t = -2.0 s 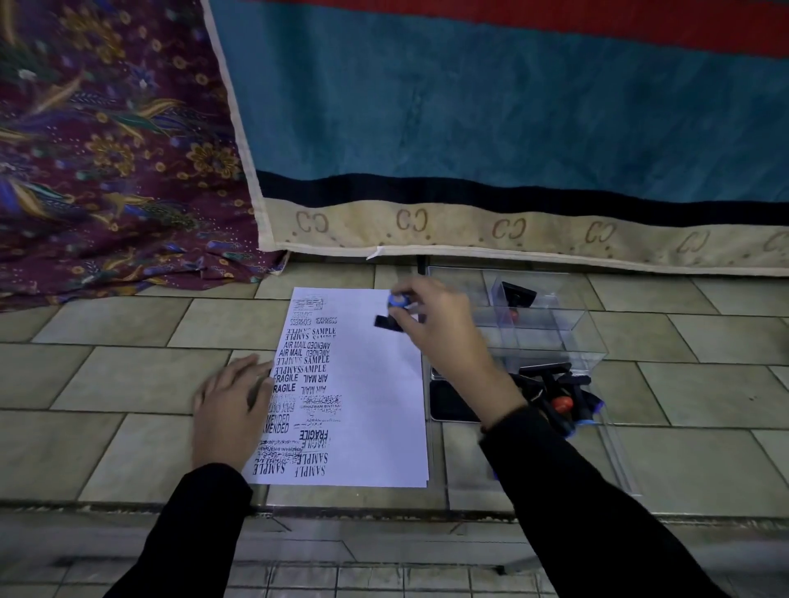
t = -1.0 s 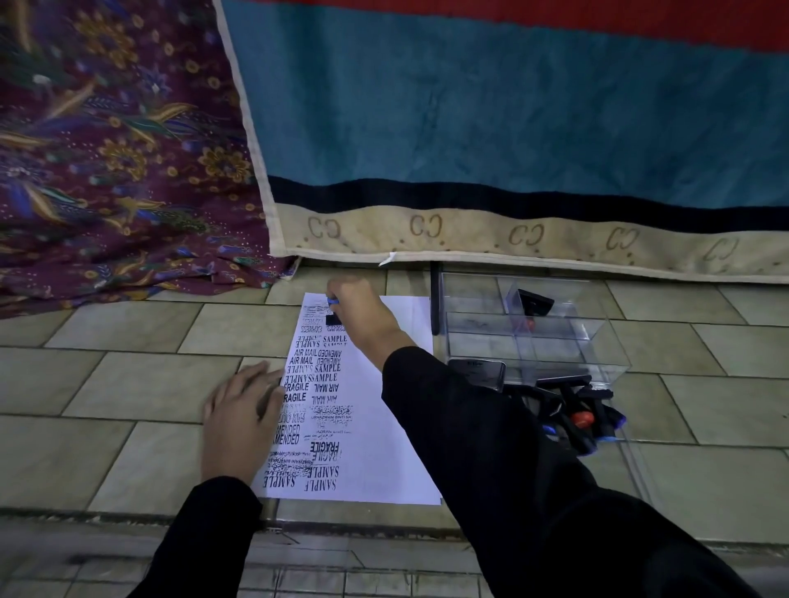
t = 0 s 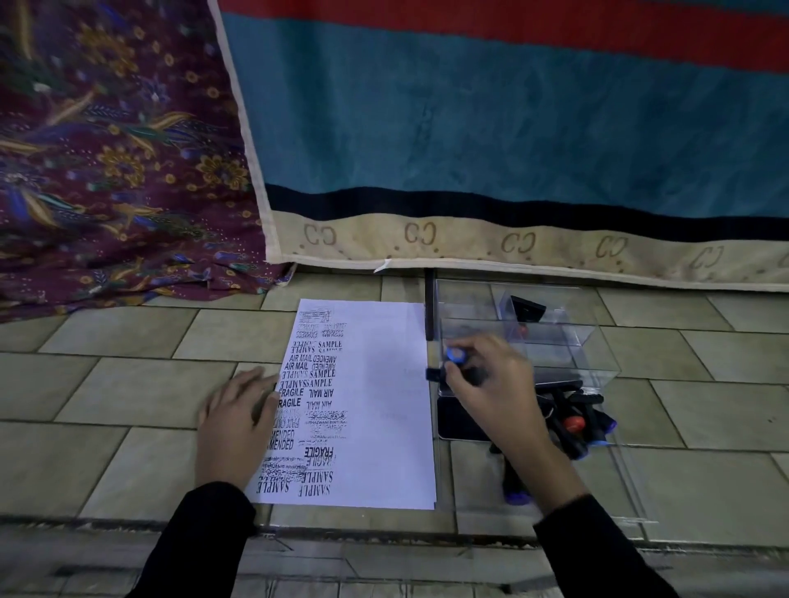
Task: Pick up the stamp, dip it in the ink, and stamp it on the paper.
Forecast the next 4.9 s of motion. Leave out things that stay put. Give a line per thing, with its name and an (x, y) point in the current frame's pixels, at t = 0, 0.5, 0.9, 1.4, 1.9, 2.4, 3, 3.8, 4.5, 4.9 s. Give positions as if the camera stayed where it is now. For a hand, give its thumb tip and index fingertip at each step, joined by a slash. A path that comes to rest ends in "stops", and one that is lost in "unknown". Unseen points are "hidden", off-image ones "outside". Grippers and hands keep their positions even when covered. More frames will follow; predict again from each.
black stamp with light blue cap: (448, 366) (475, 398) (473, 404) (420, 336) (341, 306) (336, 308) (336, 310) (571, 403) (550, 466) (551, 467)
right hand: (452, 366)/(449, 352) (467, 404)/(467, 392) (472, 411)/(475, 407) (425, 334)/(422, 318) (350, 296)/(345, 295) (351, 300)/(347, 307) (357, 311)/(344, 311) (576, 423)/(577, 399) (548, 486)/(549, 474) (558, 342)/(551, 331)

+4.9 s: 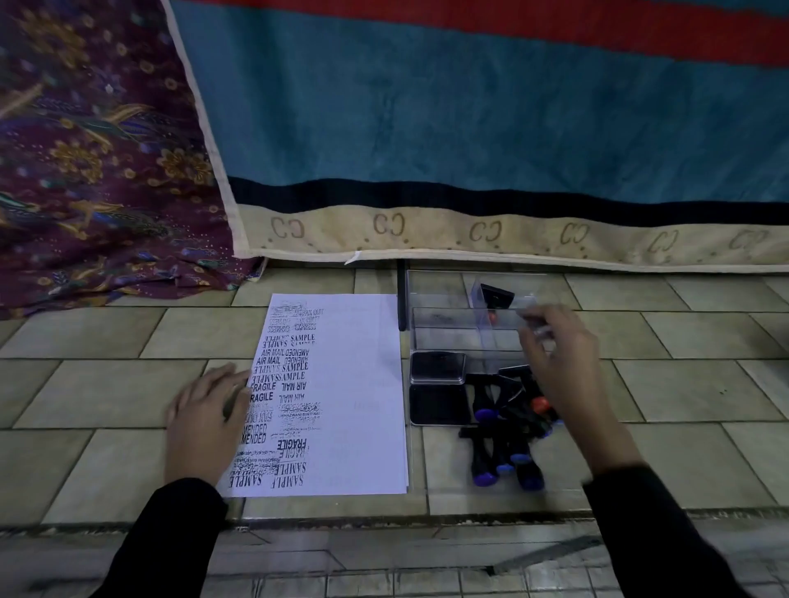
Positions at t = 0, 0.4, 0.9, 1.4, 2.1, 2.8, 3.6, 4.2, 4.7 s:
large black stamp with red knob: (496, 302) (492, 298) (497, 289) (465, 311) (437, 390) (428, 376) (313, 293) (315, 298) (346, 271)
right hand: (521, 326)/(515, 316) (488, 292)/(509, 304) (496, 297)/(507, 302) (465, 307)/(460, 293) (426, 398)/(429, 375) (426, 376)/(420, 356) (318, 285)/(313, 278) (324, 285)/(322, 293) (352, 268)/(351, 253)

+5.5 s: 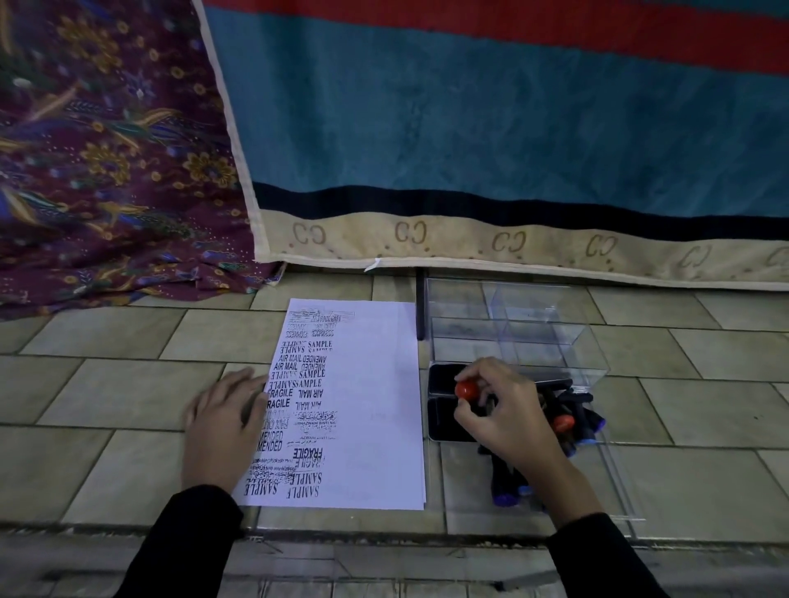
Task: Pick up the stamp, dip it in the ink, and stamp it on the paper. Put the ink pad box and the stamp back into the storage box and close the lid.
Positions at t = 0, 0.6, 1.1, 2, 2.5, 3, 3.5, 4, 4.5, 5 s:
large black stamp with red knob: (464, 399) (464, 408) (420, 329) (339, 299) (335, 298) (336, 300) (382, 258) (532, 394) (590, 445) (587, 448)
right hand: (459, 402)/(457, 384) (458, 413)/(459, 401) (418, 316)/(411, 301) (351, 289)/(342, 287) (360, 296)/(344, 296) (360, 299)/(346, 306) (393, 265)/(390, 246) (533, 414)/(542, 402) (574, 476)/(587, 469) (576, 484)/(584, 478)

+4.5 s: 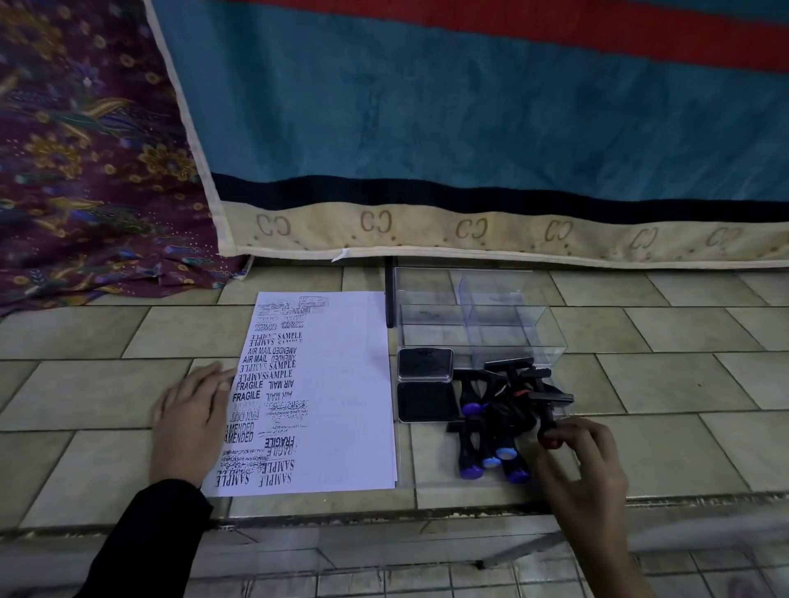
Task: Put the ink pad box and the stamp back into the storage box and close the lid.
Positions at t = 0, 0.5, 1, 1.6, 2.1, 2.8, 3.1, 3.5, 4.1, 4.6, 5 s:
Artline ink pad with white lid: (427, 385) (427, 385) (427, 385) (425, 385) (426, 401) (426, 392) (423, 355) (434, 324) (429, 341) stops
left hand: (222, 385)/(235, 374) (223, 388)/(237, 374) (228, 388)/(237, 373) (229, 387)/(229, 371) (230, 389)/(234, 374) (232, 391)/(235, 376) (231, 390)/(235, 375) (234, 390)/(236, 374) (235, 391)/(235, 374) (215, 371)/(217, 357) (407, 397)/(416, 374)
right hand: (535, 447)/(545, 439) (538, 455)/(544, 448) (517, 367)/(519, 363) (426, 365)/(424, 342) (424, 414)/(418, 395) (420, 410)/(411, 381) (418, 372)/(411, 341) (429, 338)/(429, 314) (428, 358)/(434, 339) (448, 338)/(448, 330) (458, 405)/(454, 380)

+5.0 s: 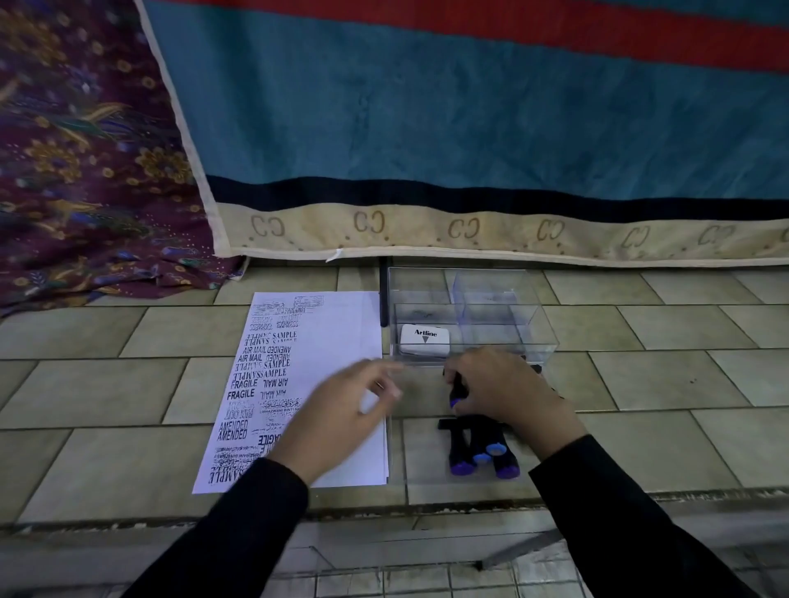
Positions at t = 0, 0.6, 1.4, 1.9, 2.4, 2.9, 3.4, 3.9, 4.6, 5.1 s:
black stamp with light blue cap: (493, 436) (493, 436) (493, 436) (493, 436) (493, 436) (493, 436) (496, 438) (490, 370) (440, 292) (438, 290)
black stamp with purple cap: (459, 391) (458, 372) (434, 287) (431, 300) (432, 302) stops
black stamp with purple cap: (459, 448) (458, 452) (405, 284) (401, 299) (407, 300) stops
black stamp with light blue cap: (478, 443) (478, 443) (478, 443) (478, 443) (478, 443) (478, 443) (477, 443) (454, 388) (412, 289) (420, 290)
left hand: (398, 393)/(406, 371) (465, 455)/(469, 431) (405, 286)/(410, 276) (405, 290)/(403, 293) (411, 292)/(403, 281) (470, 450)/(464, 421) (491, 460)/(478, 427) (465, 408)/(462, 381) (416, 292)/(412, 283) (416, 290)/(413, 285)
right hand: (450, 402)/(446, 377) (451, 380)/(449, 371) (433, 294)/(433, 285) (439, 294)/(434, 293) (450, 287)/(439, 291) (470, 411)/(473, 398) (496, 452)/(487, 426) (495, 389)/(495, 375) (447, 297)/(448, 294) (461, 292)/(449, 296)

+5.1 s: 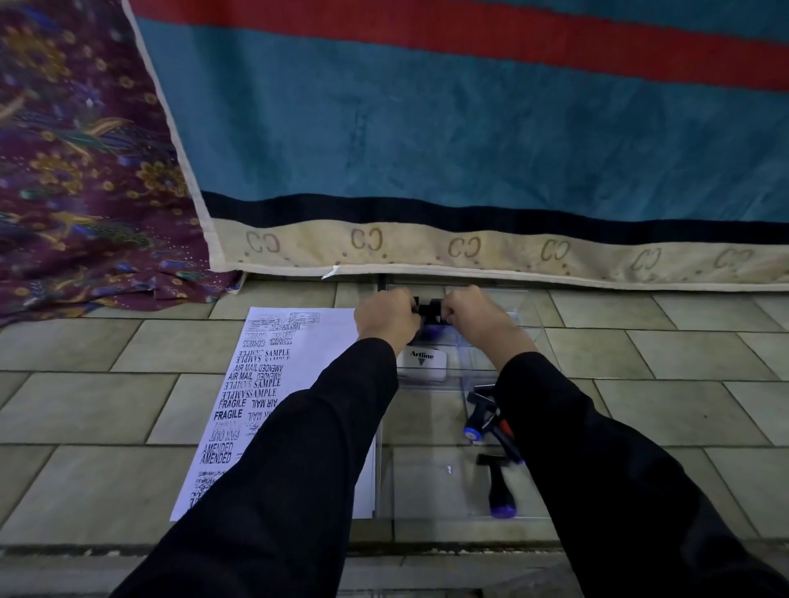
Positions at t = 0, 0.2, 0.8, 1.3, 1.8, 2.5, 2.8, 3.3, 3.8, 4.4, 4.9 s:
black stamp with blue cap: (477, 420) (477, 420) (477, 420) (475, 422) (434, 401) (474, 307) (485, 310) (484, 318) (479, 328) stops
black stamp with purple cap: (499, 488) (499, 488) (499, 488) (499, 484) (506, 441) (503, 306) (503, 311) (503, 317) (504, 328) stops
slim black stamp with dark blue cap: (507, 445) (507, 445) (507, 445) (507, 445) (507, 445) (507, 445) (507, 445) (507, 445) (507, 445) (487, 429) (475, 429)
left hand: (413, 310)/(410, 305) (415, 309)/(411, 315) (445, 397)/(453, 374) (482, 438)/(476, 402) (439, 418)/(443, 402) (479, 317)/(473, 309) (485, 316)/(480, 306) (492, 315)/(479, 321) (516, 427)/(507, 407) (488, 511)/(491, 482) (474, 479)/(473, 467)
right hand: (460, 313)/(448, 317) (465, 315)/(449, 317) (484, 412)/(483, 402) (490, 518)/(489, 471) (510, 471)/(508, 453) (497, 317)/(500, 309) (502, 319)/(503, 311) (503, 311)/(503, 316) (507, 335)/(502, 326) (509, 420)/(497, 401) (507, 411)/(496, 392)

